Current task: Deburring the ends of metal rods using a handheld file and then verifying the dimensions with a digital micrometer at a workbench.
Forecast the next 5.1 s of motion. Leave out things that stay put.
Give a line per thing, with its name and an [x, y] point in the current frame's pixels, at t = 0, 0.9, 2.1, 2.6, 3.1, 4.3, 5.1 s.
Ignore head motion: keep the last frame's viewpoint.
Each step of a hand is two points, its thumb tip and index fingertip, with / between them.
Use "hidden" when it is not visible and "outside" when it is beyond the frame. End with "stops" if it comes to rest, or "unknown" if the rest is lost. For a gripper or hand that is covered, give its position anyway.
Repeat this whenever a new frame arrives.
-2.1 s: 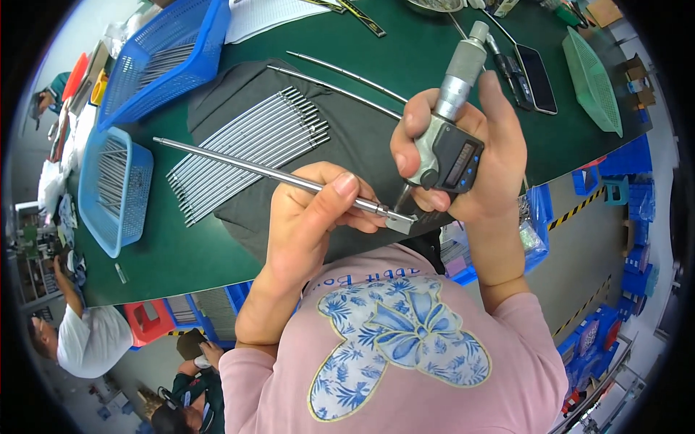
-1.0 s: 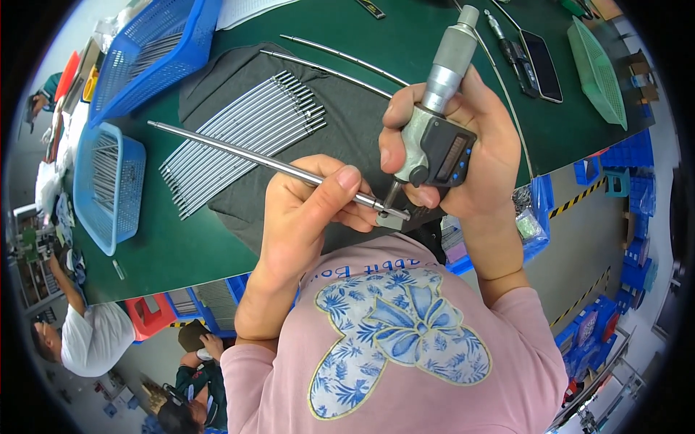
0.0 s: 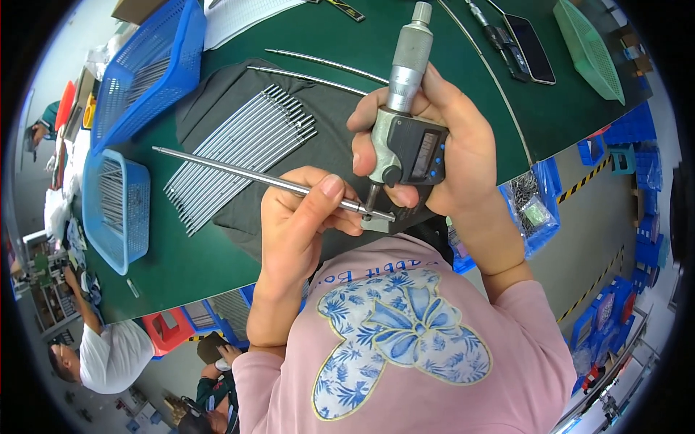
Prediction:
steel rod with a collar near one end: [269, 180] [269, 183] [270, 186] [274, 198] [315, 220] [352, 238] [355, 227]
digital micrometer: [406, 141] [404, 142] [408, 146] [431, 135] [471, 83] [477, 96] [477, 96]
thin flat metal file: hidden hidden hidden hidden [431, 162] [431, 162] [457, 218]
left hand: [326, 177]/[343, 192] [323, 182]/[340, 195] [322, 187]/[340, 200] [324, 203]/[337, 213] [361, 213]/[374, 212] [398, 235]/[404, 222] [408, 216]/[412, 210]
right hand: [434, 60]/[357, 115] [432, 59]/[352, 123] [431, 66]/[355, 122] [444, 61]/[380, 113] [452, 70]/[467, 66] [465, 203]/[471, 206] [447, 241]/[448, 231]

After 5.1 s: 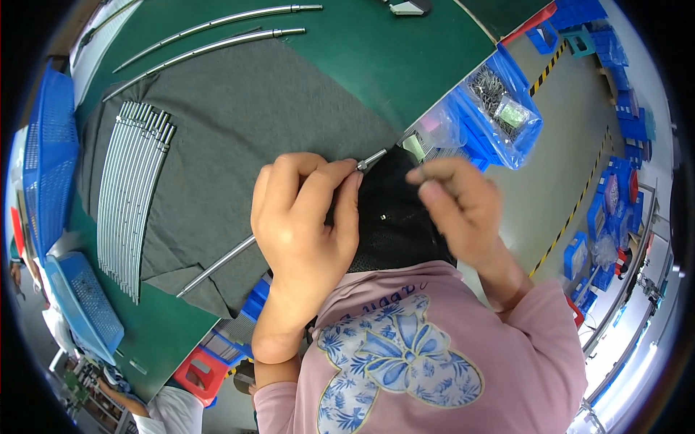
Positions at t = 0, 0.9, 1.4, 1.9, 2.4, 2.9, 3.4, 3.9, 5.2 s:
thin flat metal file: [419, 152] [367, 160] [380, 180] [384, 183] [374, 163] [440, 143] [464, 126] [459, 115] [375, 170]
right hand: [418, 188]/[414, 174] [391, 218]/[377, 180] [407, 222]/[385, 189] [410, 226]/[389, 194] [412, 219]/[385, 185] [445, 164]/[433, 155] [473, 151]/[453, 151] [454, 148]/[455, 118] [414, 221]/[383, 185]

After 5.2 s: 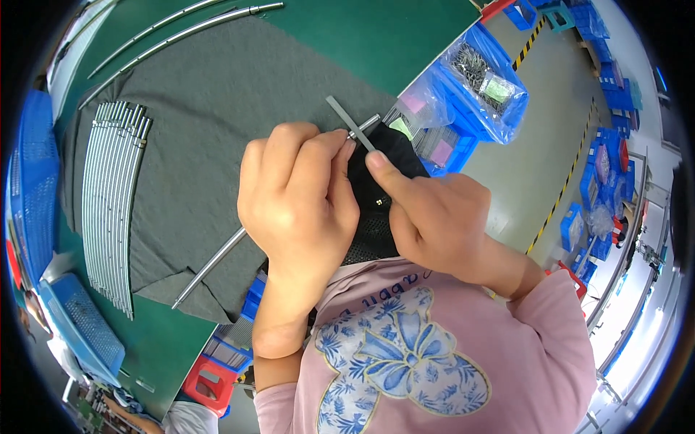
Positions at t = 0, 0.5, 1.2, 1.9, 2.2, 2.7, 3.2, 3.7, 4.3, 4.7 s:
thin flat metal file: [368, 145] [359, 134] [370, 150] [363, 147] [370, 157] [366, 154] [362, 150] [354, 141] [357, 142] [401, 66]
right hand: [414, 198]/[378, 160] [408, 186]/[372, 150] [398, 191]/[373, 157] [402, 198]/[375, 161] [399, 196]/[374, 160] [400, 193]/[374, 160] [393, 189]/[367, 156] [388, 183]/[362, 147] [386, 180]/[359, 144] [421, 129]/[400, 92]

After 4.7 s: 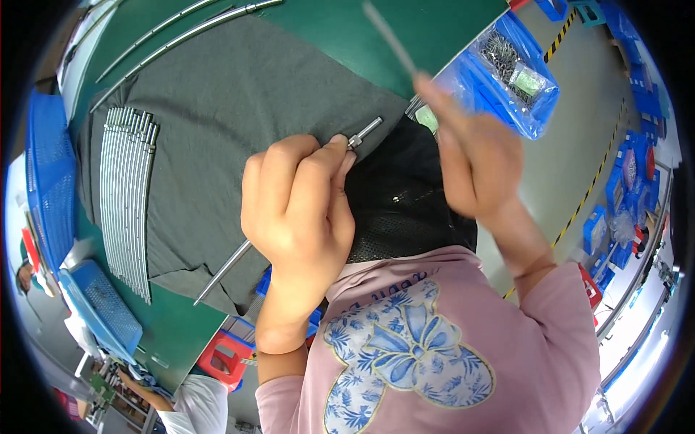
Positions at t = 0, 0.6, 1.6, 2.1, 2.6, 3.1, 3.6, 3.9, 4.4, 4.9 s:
steel rod with a collar near one end: [282, 206] [281, 208] [263, 238] [159, 233] [79, 269] [75, 280] [74, 246] [76, 248] [76, 238] [79, 229]
digital micrometer: hidden hidden outside outside outside outside hidden outside [121, 0] [106, 4]
thin flat metal file: [412, 68] [345, 12] [345, 12] [345, 12] [345, 12] [345, 12] hidden hidden hidden hidden
left hand: [339, 157]/[337, 150] [337, 160]/[332, 151] [354, 239]/[343, 237] [226, 176]/[216, 143] [104, 240]/[101, 208] [102, 261]/[92, 230] [102, 229]/[106, 199] [112, 227]/[120, 197] [121, 214]/[130, 190] [127, 205]/[140, 180]
right hand: [437, 131]/[414, 93] [393, 138]/[399, 143] [377, 140]/[393, 178] [359, 37]/[355, 105] outside outside unknown

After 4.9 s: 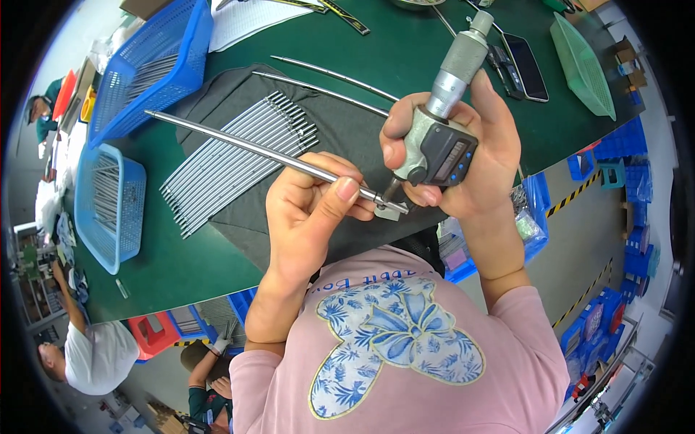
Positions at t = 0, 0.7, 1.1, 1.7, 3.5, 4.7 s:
steel rod with a collar near one end: [276, 156] [276, 162] [277, 161] [279, 160] hidden [286, 169]
digital micrometer: [440, 144] [433, 145] [434, 147] [435, 145] [433, 151] [428, 153]
right hand: [483, 68]/[391, 121] [469, 73]/[383, 123] [468, 74]/[384, 122] [468, 72]/[388, 124] [464, 77]/[385, 123] [473, 76]/[378, 131]

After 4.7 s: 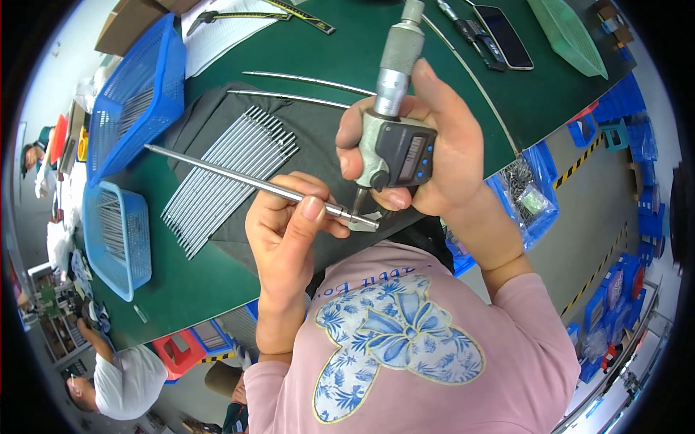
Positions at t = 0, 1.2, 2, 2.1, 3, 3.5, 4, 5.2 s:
steel rod with a collar near one end: [260, 184] [262, 184] [263, 183] [263, 184] [265, 181] [266, 182] [265, 182] [224, 198]
digital micrometer: [395, 145] [390, 146] [395, 148] [392, 147] [397, 147] [399, 147] [394, 148] [388, 124]
left hand: [314, 200]/[318, 192] [310, 200]/[319, 192] [316, 201]/[324, 192] [314, 201]/[322, 193] [316, 198]/[324, 194] [315, 198]/[323, 194] [315, 197]/[322, 193] [254, 239]/[269, 242]
right hand: [432, 53]/[339, 132] [425, 59]/[334, 134] [433, 56]/[337, 136] [432, 55]/[336, 137] [432, 57]/[341, 137] [425, 60]/[339, 134] [419, 63]/[342, 140] [391, 70]/[341, 110]

